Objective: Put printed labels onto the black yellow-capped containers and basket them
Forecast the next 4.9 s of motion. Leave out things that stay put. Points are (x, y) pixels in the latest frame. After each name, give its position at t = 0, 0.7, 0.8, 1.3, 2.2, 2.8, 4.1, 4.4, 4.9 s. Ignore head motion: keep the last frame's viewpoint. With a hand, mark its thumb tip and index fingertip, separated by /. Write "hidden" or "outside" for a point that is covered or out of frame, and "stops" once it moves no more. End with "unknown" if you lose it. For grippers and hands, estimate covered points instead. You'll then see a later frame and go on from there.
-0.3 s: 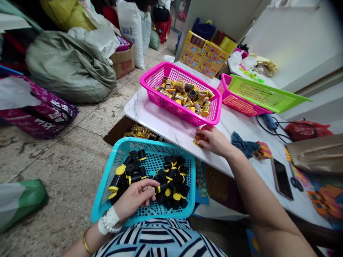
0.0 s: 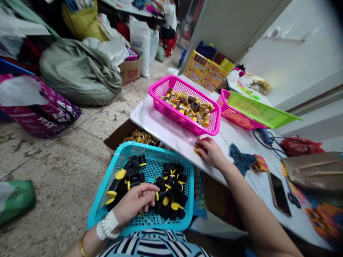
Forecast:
yellow printed label sleeve: (197, 150) (178, 166) (165, 180) (160, 185) (156, 185) (156, 183) (149, 178) (159, 170) (160, 172)
black yellow-capped container: hidden hidden hidden hidden hidden hidden (164, 177) (175, 175) (170, 176)
left hand: (158, 193)/(160, 193) (162, 175)/(161, 171) (162, 179)/(160, 175) (151, 182)/(150, 188) (149, 188)/(147, 187) (144, 186)/(143, 186) (150, 170)/(151, 171) (163, 169)/(157, 169) (164, 169)/(160, 171)
right hand: (198, 148)/(195, 144) (184, 164)/(184, 161) (171, 176)/(174, 167) (163, 182)/(169, 170) (160, 187)/(169, 172) (160, 185)/(170, 171) (157, 180)/(151, 170) (174, 181)/(176, 167) (170, 179)/(169, 166)

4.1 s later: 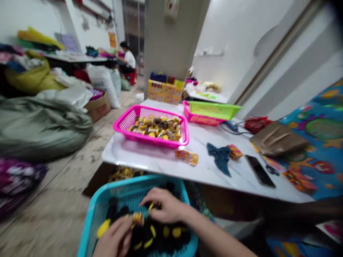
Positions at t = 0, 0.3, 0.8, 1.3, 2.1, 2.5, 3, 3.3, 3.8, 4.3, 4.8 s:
yellow printed label sleeve: (138, 218) (146, 203) (148, 204) (152, 204) (146, 206) (154, 208) (156, 211) (154, 211) (151, 210) hidden hidden
black yellow-capped container: (154, 208) (164, 201) (159, 204) (162, 202) (156, 205) (161, 209) (157, 211) (156, 213) (153, 211) hidden hidden
left hand: (136, 208)/(139, 209) (149, 200)/(145, 203) (151, 200)/(148, 203) (149, 201)/(150, 205) (155, 205)/(153, 208) (160, 206)/(159, 202) (158, 213)/(159, 206) (155, 209)/(157, 212) (152, 206)/(154, 214) (150, 213)/(153, 209) outside
right hand: (148, 214)/(139, 207) (164, 207)/(163, 191) (161, 207)/(155, 194) (161, 206)/(157, 199) (158, 212)/(155, 197) (165, 214)/(162, 203) (161, 218)/(161, 207) (162, 219)/(160, 204) (157, 215)/(153, 207) (177, 153)/(182, 137) (179, 156)/(180, 158)

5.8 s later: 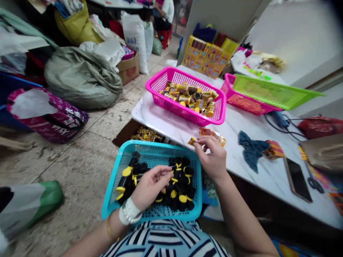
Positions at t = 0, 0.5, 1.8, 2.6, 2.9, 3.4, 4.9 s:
yellow printed label sleeve: (193, 141) (170, 186) (166, 184) (162, 185) (158, 185) (143, 186) (159, 175)
black yellow-capped container: hidden hidden hidden hidden hidden (142, 168) (168, 175)
left hand: (173, 175)/(173, 171) (170, 180)/(168, 185) (161, 185)/(158, 187) (157, 185)/(156, 187) (154, 187)/(154, 187) (142, 184)/(141, 185) (159, 171)/(157, 175)
right hand: (196, 144)/(195, 145) (169, 180)/(169, 180) (162, 185)/(162, 186) (158, 188)/(161, 192) (155, 187)/(156, 191) (145, 171)/(139, 166) (167, 180)/(166, 169)

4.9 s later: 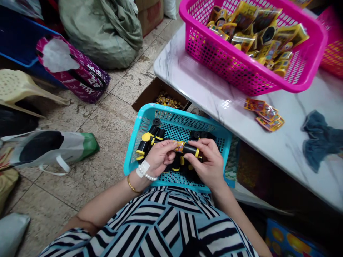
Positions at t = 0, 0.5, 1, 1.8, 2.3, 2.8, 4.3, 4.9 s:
yellow printed label sleeve: (180, 147) (179, 149) (182, 151) (184, 151) (183, 153) (187, 155) (176, 182) (178, 180)
black yellow-capped container: (191, 150) (190, 153) (193, 152) (196, 153) (193, 156) (197, 159) (179, 185) (180, 182)
left hand: (181, 143)/(177, 146) (180, 145)/(178, 148) (182, 150)/(181, 153) (184, 149)/(181, 150) (184, 147)/(182, 150) (181, 152)/(183, 151) (180, 188)/(180, 180) (176, 174)/(181, 169)
right hand: (188, 154)/(188, 142) (191, 158)/(190, 138) (191, 157)/(189, 145) (197, 156)/(192, 147) (190, 161)/(189, 147) (194, 162)/(196, 153) (181, 193)/(187, 181) (184, 188)/(185, 181)

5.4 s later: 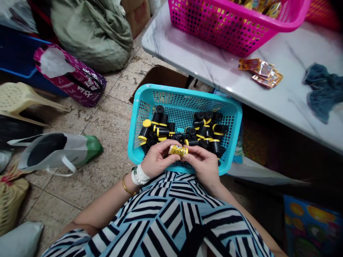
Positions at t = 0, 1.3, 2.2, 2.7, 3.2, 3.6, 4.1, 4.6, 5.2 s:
yellow printed label sleeve: (178, 151) (179, 155) (183, 147) (187, 139) (173, 148) (165, 135) (171, 139) (174, 144) (177, 142)
black yellow-capped container: (180, 151) (179, 156) (184, 147) (189, 139) (174, 150) (167, 137) (173, 142) (175, 145) (179, 143)
left hand: (181, 157)/(181, 147) (180, 144)/(181, 153) (182, 145)/(184, 143) (186, 144)/(186, 135) (171, 123)/(180, 126) (161, 133)/(166, 145) (170, 135)/(173, 145) (173, 132)/(177, 147) (179, 138)/(180, 146)
right hand: (182, 155)/(183, 148) (183, 159)/(182, 156) (186, 155)/(188, 144) (192, 147)/(191, 142) (176, 138)/(174, 134) (176, 138)/(173, 133) (179, 145)/(178, 139) (182, 149)/(180, 142) (183, 149)/(184, 140)

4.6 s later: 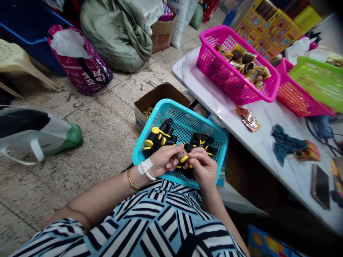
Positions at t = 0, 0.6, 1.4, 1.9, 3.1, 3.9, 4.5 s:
yellow printed label sleeve: (182, 155) (185, 154) (184, 154) (181, 147) hidden hidden hidden
black yellow-capped container: (183, 156) (187, 155) (185, 157) (182, 149) hidden hidden hidden
small pile of printed labels: (248, 119) (248, 119) (248, 119) (248, 119) (246, 107) (235, 113) (243, 116)
left hand: (186, 145)/(184, 158) (191, 151)/(186, 158) (192, 154)/(184, 161) unknown
right hand: (188, 161)/(188, 154) (188, 161)/(191, 154) (186, 163)/(187, 158) (188, 151)/(187, 150) (253, 112)/(252, 107) (235, 122)/(241, 113) (234, 129)/(237, 120)

